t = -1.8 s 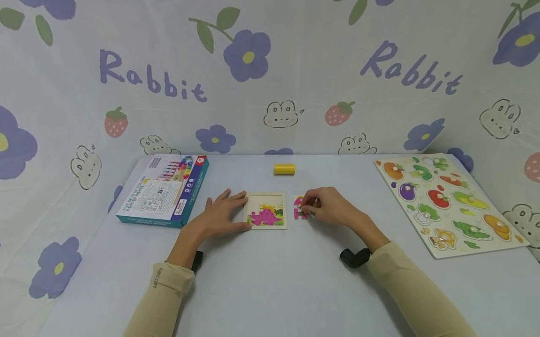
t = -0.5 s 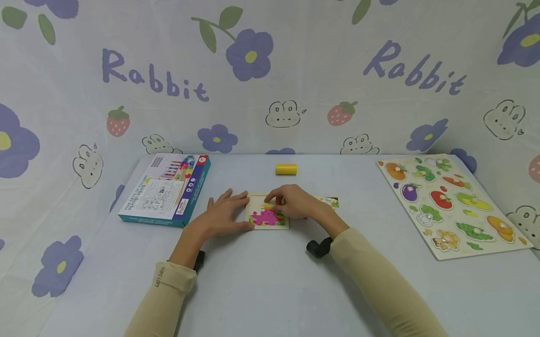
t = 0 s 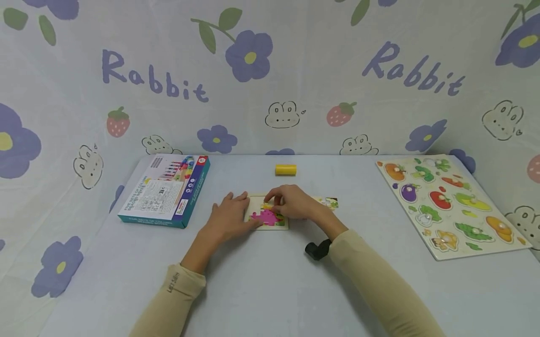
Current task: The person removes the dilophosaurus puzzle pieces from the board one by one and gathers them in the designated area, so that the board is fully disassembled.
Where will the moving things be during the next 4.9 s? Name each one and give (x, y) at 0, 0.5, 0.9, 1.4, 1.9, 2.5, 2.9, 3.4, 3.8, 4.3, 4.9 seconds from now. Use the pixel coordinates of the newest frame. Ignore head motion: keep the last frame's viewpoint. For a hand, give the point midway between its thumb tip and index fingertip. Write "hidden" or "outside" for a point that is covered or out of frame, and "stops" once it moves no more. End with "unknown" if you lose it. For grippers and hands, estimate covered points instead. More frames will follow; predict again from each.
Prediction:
pink and yellow jigsaw piece: (267, 211) (266, 209) (266, 211) (267, 211) (269, 209) (283, 209) (295, 210) (310, 212) (320, 212) stops
right hand: (273, 203) (272, 200) (272, 199) (273, 199) (276, 198) (289, 198) (301, 199) (315, 201) (322, 201) (323, 206) (320, 205)

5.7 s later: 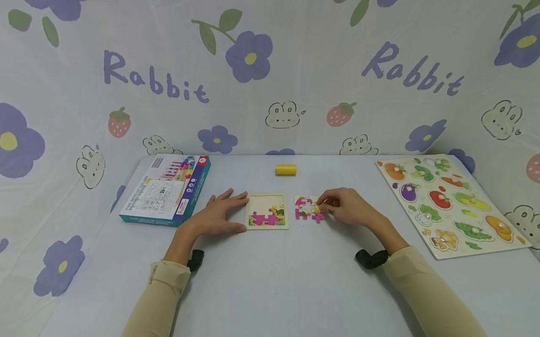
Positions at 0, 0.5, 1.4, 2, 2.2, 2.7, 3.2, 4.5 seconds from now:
right hand: (320, 204) (322, 207) (318, 208) (293, 207) (288, 207) (284, 208) (285, 204) (292, 201)

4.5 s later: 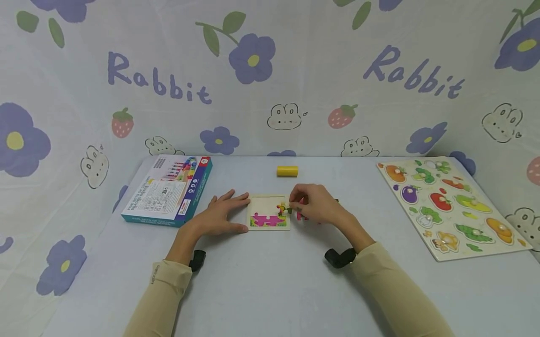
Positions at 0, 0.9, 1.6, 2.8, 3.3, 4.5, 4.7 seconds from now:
yellow and green jigsaw piece: (284, 209) (316, 211) (334, 214) stops
right hand: (293, 202) (322, 205) (339, 207) (337, 208) (328, 207) (269, 209) (266, 210)

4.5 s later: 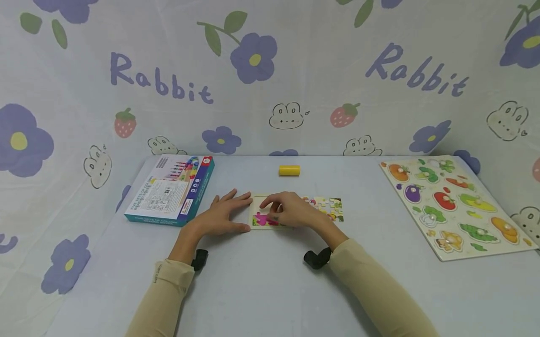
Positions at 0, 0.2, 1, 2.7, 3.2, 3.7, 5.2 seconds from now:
green corner jigsaw piece with pink patch: (259, 221) (259, 221) (260, 221) (259, 219) (269, 215) (290, 217) (306, 228)
right hand: (271, 209) (268, 210) (267, 212) (266, 209) (273, 204) (294, 206) (307, 217)

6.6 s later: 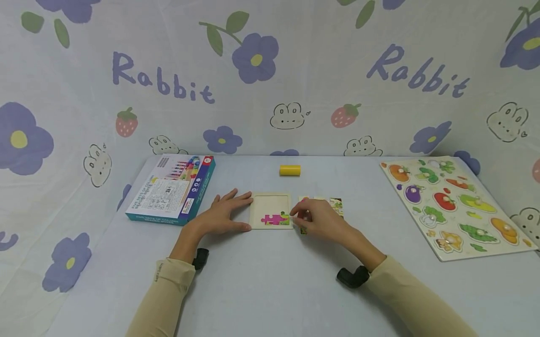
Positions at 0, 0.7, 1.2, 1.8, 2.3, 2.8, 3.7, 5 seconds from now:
mostly pink jigsaw piece: (272, 220) (272, 220) (272, 220) (272, 220) (271, 220) (271, 219) (304, 217) (322, 227)
right hand: (296, 215) (282, 214) (282, 214) (281, 214) (280, 213) (280, 212) (311, 211) (327, 220)

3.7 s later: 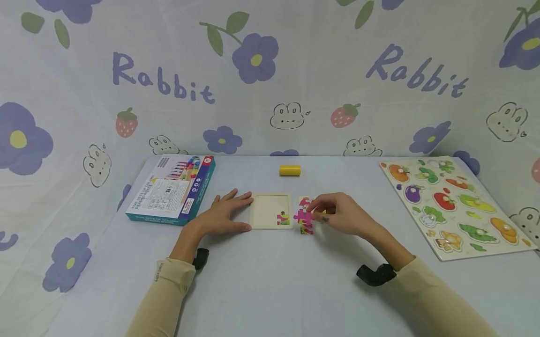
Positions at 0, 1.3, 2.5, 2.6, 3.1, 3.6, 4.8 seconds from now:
mostly pink jigsaw piece: (304, 217) (322, 227) (322, 227) (322, 227) (321, 231) stops
right hand: (311, 211) (327, 220) (327, 220) (327, 220) (316, 216) (290, 212) (287, 211)

